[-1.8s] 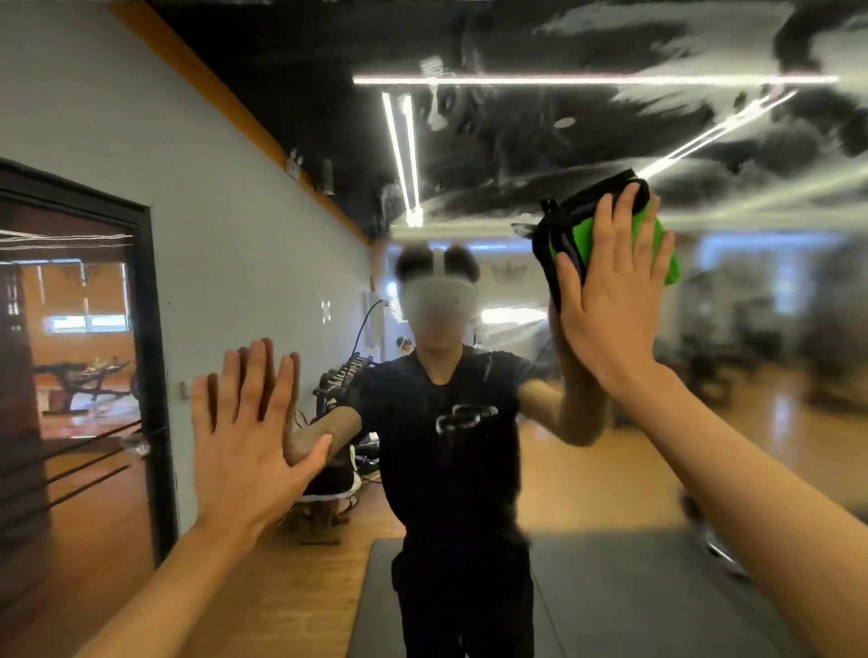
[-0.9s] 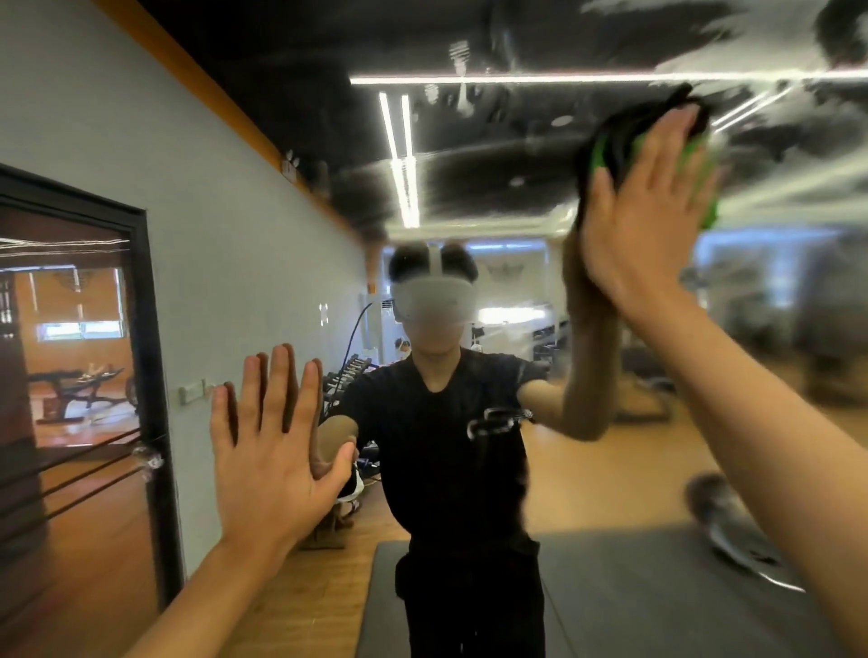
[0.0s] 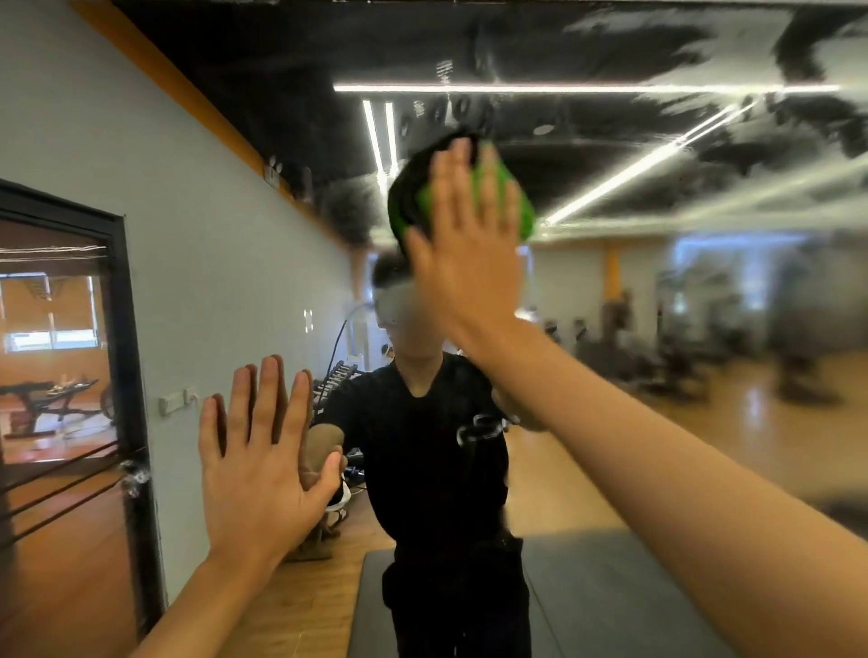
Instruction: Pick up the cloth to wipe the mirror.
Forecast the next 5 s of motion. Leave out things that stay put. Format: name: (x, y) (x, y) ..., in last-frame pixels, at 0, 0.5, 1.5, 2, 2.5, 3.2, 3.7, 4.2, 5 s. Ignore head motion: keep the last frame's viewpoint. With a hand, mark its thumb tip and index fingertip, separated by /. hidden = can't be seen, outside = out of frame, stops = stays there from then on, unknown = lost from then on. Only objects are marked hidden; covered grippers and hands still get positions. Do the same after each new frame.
green and black cloth: (458, 204) (656, 190) (517, 259) (524, 230) (471, 287) (447, 412) (586, 371) (538, 374) (471, 518)
right hand: (412, 226)/(446, 155) (627, 207)/(663, 143) (485, 284)/(509, 220) (489, 262)/(507, 196) (429, 317)/(452, 249) (400, 446)/(410, 380) (535, 382)/(594, 337) (483, 400)/(530, 341) (445, 560)/(427, 499)

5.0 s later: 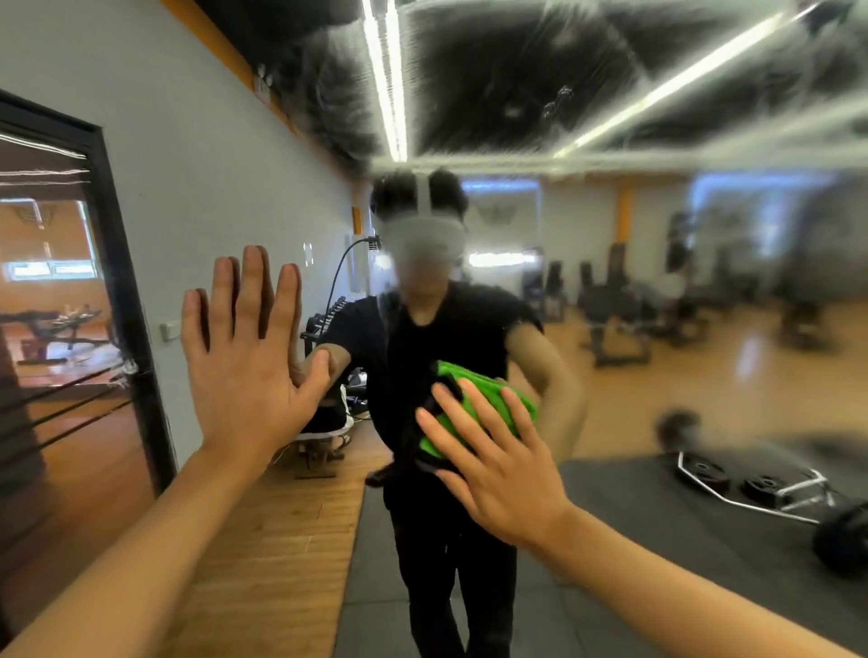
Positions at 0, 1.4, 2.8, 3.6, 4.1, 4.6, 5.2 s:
green and black cloth: (468, 421) (569, 125) (691, 181) (583, 324) (511, 354) (490, 313) (485, 318)
right hand: (441, 459)/(424, 401) (537, 139)/(565, 66) (658, 198)/(701, 127) (536, 349)/(567, 292) (477, 393)/(479, 333) (444, 346)/(456, 282) (444, 346)/(460, 282)

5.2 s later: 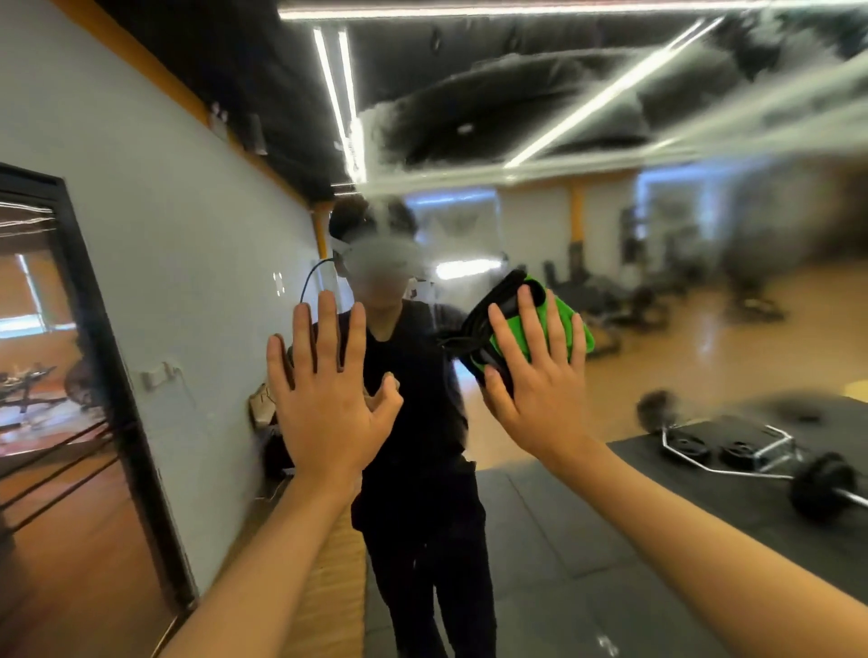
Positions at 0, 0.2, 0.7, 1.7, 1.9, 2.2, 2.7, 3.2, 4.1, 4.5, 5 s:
green and black cloth: (525, 330) (525, 328) (529, 329) (293, 150) (509, 70) (389, 46) (605, 107) (350, 245) (511, 351) (378, 377) (428, 363)
left hand: (377, 368)/(346, 303) (377, 369)/(346, 303) (376, 377)/(346, 304) (279, 381)/(246, 318) (280, 380)/(245, 318) (279, 382)/(249, 316) stops
right hand: (491, 358)/(499, 302) (491, 358)/(499, 301) (492, 362)/(497, 306) (269, 200)/(244, 128) (488, 98)/(506, 25) (334, 70)/outside (569, 115)/(612, 57) (328, 286)/(313, 224) (485, 374)/(500, 323) (336, 409)/(348, 355) (399, 372)/(436, 322)

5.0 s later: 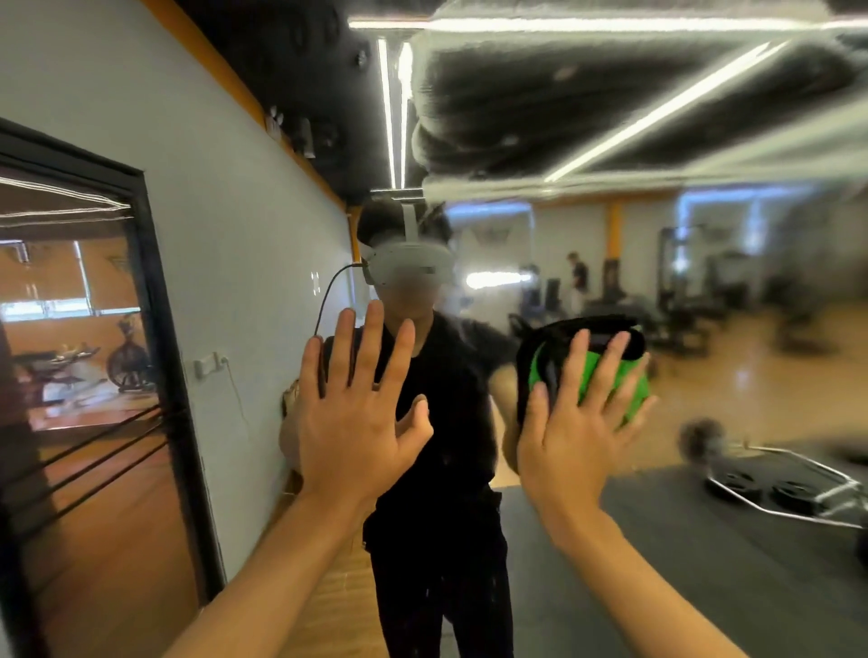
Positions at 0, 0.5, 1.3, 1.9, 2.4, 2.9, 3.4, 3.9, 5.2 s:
green and black cloth: (580, 376) (663, 387) (555, 386) (372, 379) (466, 364) (459, 350) (424, 356) (357, 345) (365, 113)
left hand: (414, 387)/(396, 315) (415, 389)/(393, 316) (246, 426)/(191, 334) (152, 430)/(105, 350) (149, 434)/(108, 356) (152, 432)/(103, 353) (151, 429)/(103, 354) (147, 431)/(103, 355) (154, 436)/(111, 356)
right hand: (544, 383)/(592, 333) (622, 387)/(674, 341) (520, 400)/(551, 349) (324, 395)/(360, 341) (424, 360)/(475, 320) (431, 369)/(463, 313) (397, 384)/(405, 322) (342, 385)/(313, 325) (317, 131)/(345, 48)

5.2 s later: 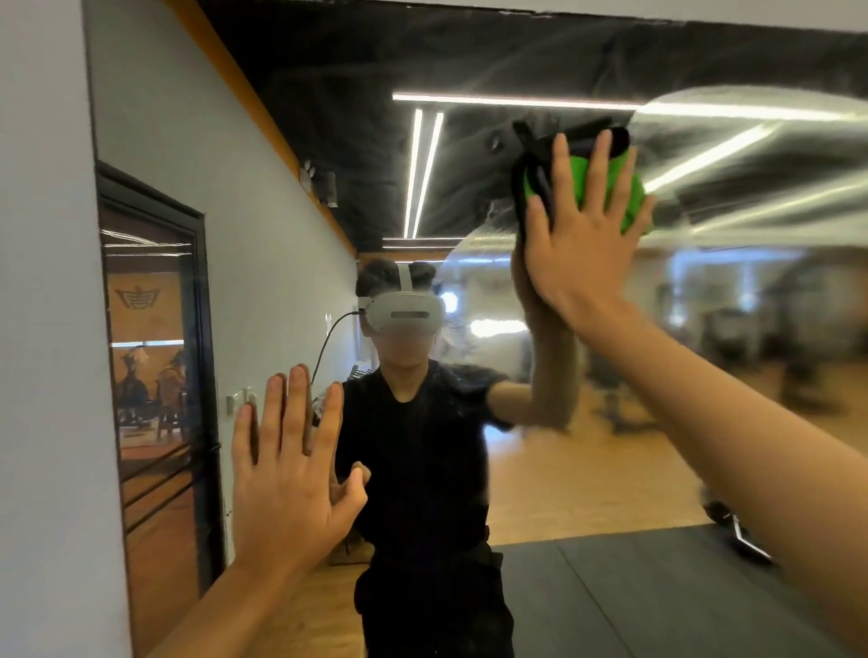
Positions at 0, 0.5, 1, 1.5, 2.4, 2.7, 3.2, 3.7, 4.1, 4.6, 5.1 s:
green and black cloth: (578, 187) (659, 200) (420, 207) (494, 152) (465, 392) (688, 418) (584, 429) (473, 384) (555, 324) (624, 296) (418, 305)
left hand: (356, 457)/(327, 380) (351, 459)/(324, 382) (355, 454)/(326, 381) (356, 458)/(326, 380) (352, 454)/(325, 380) (352, 453)/(327, 380) (349, 453)/(324, 379) (351, 453)/(324, 380) (352, 453)/(325, 379) (351, 456)/(323, 382) (338, 452)/(325, 382)
right hand: (535, 198)/(564, 138) (624, 211)/(653, 157) (391, 244)/(383, 183) (449, 183)/(458, 121) (414, 436)/(415, 377) (657, 420)/(699, 378) (551, 457)/(560, 401) (432, 425)/(427, 364) (510, 332)/(550, 281) (587, 304)/(624, 255) (379, 349)/(385, 283)

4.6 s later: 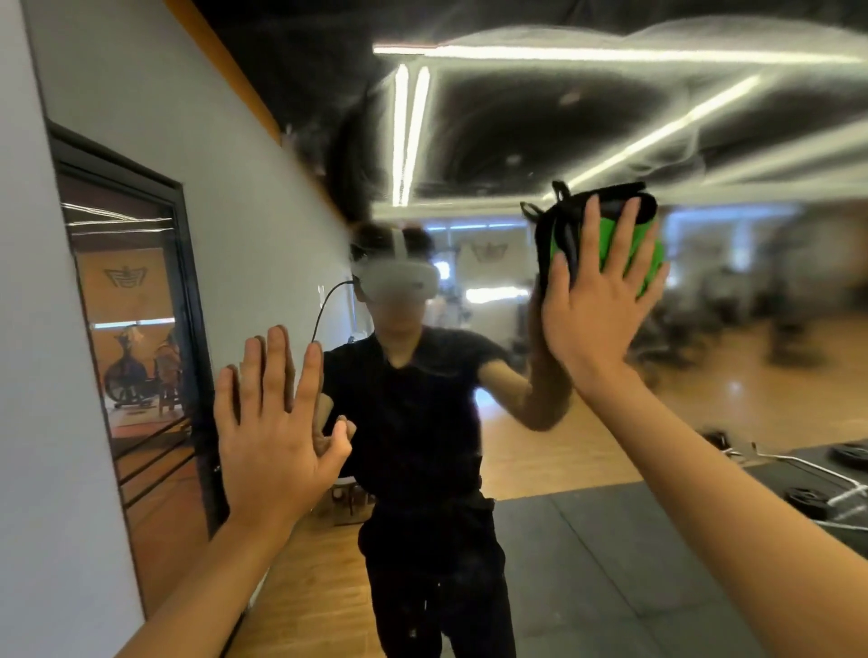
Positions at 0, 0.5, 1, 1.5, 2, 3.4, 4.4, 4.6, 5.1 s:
green and black cloth: (599, 244) (392, 260) (392, 263) (393, 265) (386, 331) (285, 165) (350, 157) (158, 207) (351, 271)
left hand: (334, 411)/(302, 340) (321, 407)/(305, 340) (307, 406)/(296, 332) (192, 408)/(163, 325) (186, 406)/(145, 328) (200, 411)/(147, 328) (204, 407)/(148, 327) (196, 408)/(148, 328) (198, 403)/(146, 325)
right hand: (562, 254)/(599, 203) (355, 305)/(358, 239) (352, 301)/(358, 236) (359, 304)/(363, 240) (355, 365)/(353, 304) (260, 209)/(246, 140) (321, 196)/(315, 126) (128, 259)/(103, 191) (322, 307)/(322, 244)

